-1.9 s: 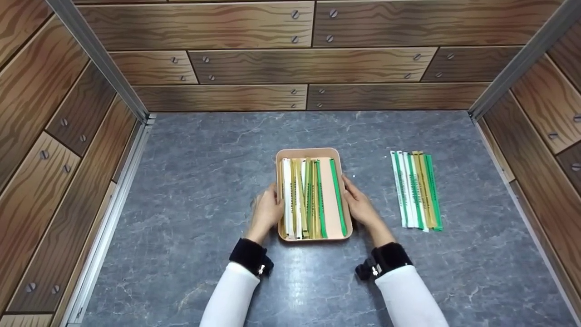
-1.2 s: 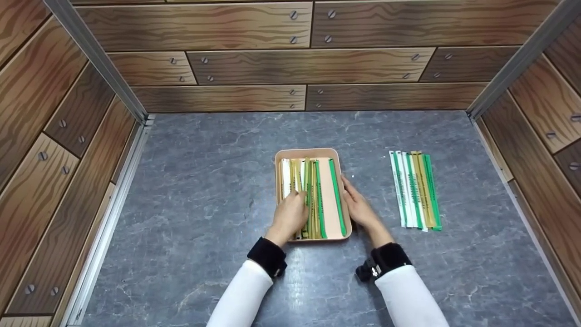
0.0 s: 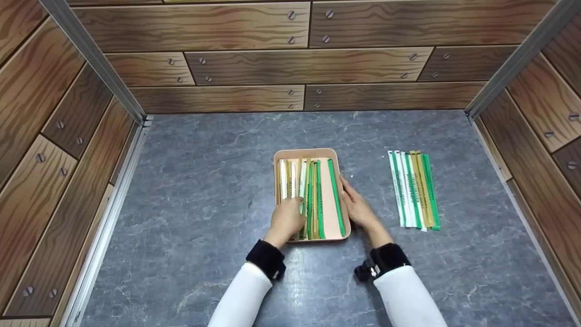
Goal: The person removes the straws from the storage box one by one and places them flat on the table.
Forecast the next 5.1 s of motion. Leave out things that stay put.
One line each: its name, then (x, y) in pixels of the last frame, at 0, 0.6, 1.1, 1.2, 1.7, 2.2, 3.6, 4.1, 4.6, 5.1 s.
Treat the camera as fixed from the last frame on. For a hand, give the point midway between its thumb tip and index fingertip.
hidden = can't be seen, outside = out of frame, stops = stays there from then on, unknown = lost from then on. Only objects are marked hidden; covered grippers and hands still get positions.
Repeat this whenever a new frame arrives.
gold paper-wrapped straw: (298, 198) (265, 186) (233, 197) (228, 199) (218, 199) stops
gold paper-wrapped straw: (290, 198) (290, 198) (290, 198) (290, 198) (290, 198) (290, 198) (295, 198) (296, 198) (292, 196) (268, 187)
left hand: (309, 210) (274, 194) (243, 203) (238, 203) (228, 207) (262, 198) (302, 206) (303, 207) (300, 205) (279, 196)

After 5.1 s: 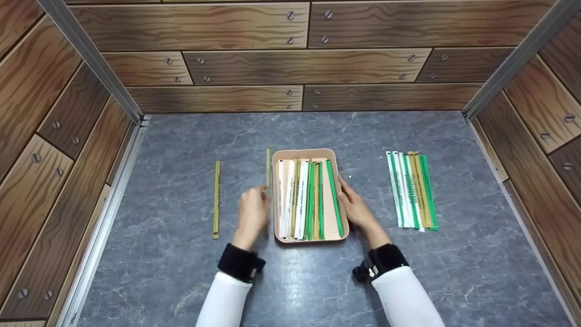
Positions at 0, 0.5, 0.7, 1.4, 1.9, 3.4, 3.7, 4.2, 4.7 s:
gold paper-wrapped straw: (267, 188) (229, 193) (214, 195) stops
white paper-wrapped straw: (281, 199) (281, 199) (281, 199) (281, 199) (281, 199) (289, 199) (294, 198) stops
left hand: (278, 197) (238, 198) (224, 197) (223, 201) (275, 196) (300, 212) (303, 210) (303, 206) (304, 200)

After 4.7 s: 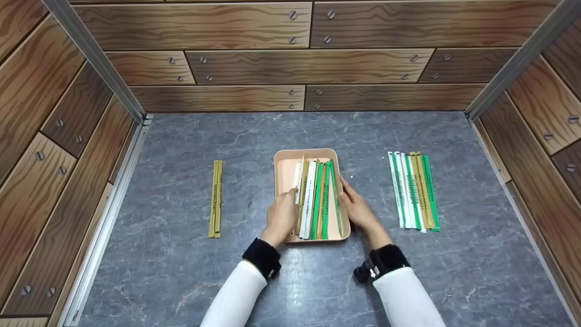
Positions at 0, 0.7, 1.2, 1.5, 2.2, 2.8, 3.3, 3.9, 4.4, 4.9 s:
white paper-wrapped straw: (298, 195) (292, 189) (249, 187) (212, 190) (210, 198) stops
left hand: (306, 200) (294, 202) (253, 200) (223, 201) (218, 206) (222, 210) (262, 195) (304, 207) stops

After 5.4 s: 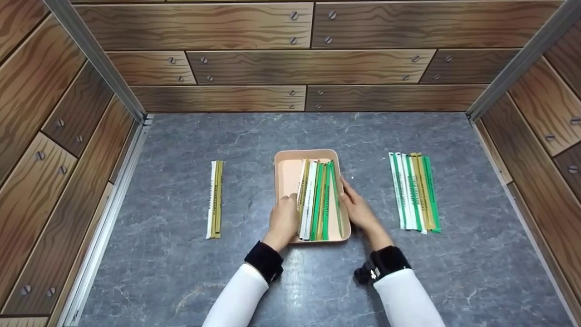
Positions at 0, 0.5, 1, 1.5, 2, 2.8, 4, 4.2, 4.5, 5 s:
white paper-wrapped straw: (297, 197) (277, 182) (234, 185) (207, 194) (207, 198) stops
left hand: (304, 207) (287, 195) (241, 197) (214, 202) (215, 206) (277, 198) (301, 212) (302, 211) (305, 208) (304, 215)

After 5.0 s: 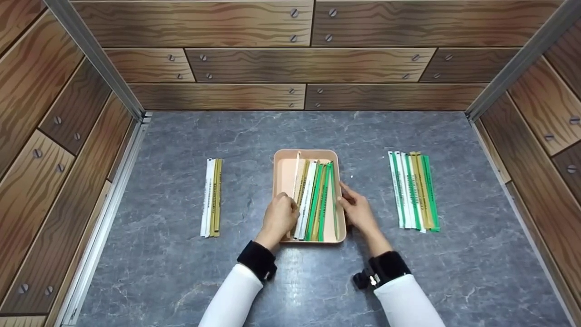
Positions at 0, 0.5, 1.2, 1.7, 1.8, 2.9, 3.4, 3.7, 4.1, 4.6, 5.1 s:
white paper-wrapped straw: (294, 193) (275, 177) (222, 195) (223, 198) stops
gold paper-wrapped straw: (300, 198) (300, 198) (300, 198) (300, 198) (300, 198) (300, 198) (298, 199) (297, 198) (297, 198) (297, 196) (289, 179)
left hand: (303, 214) (282, 196) (234, 207) (230, 211) (230, 211) (310, 206) (308, 215) (304, 214) (301, 211) (300, 206) (290, 200)

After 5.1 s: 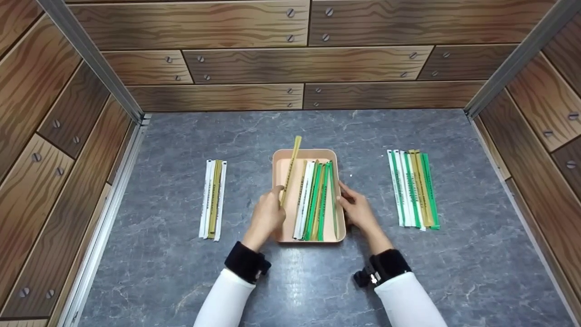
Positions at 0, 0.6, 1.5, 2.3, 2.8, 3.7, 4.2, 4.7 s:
gold paper-wrapped straw: (288, 179) (240, 169) (199, 197) stops
left hand: (289, 200) (246, 190) (209, 210) (255, 193) (310, 201) (303, 208) (304, 209) (299, 208)

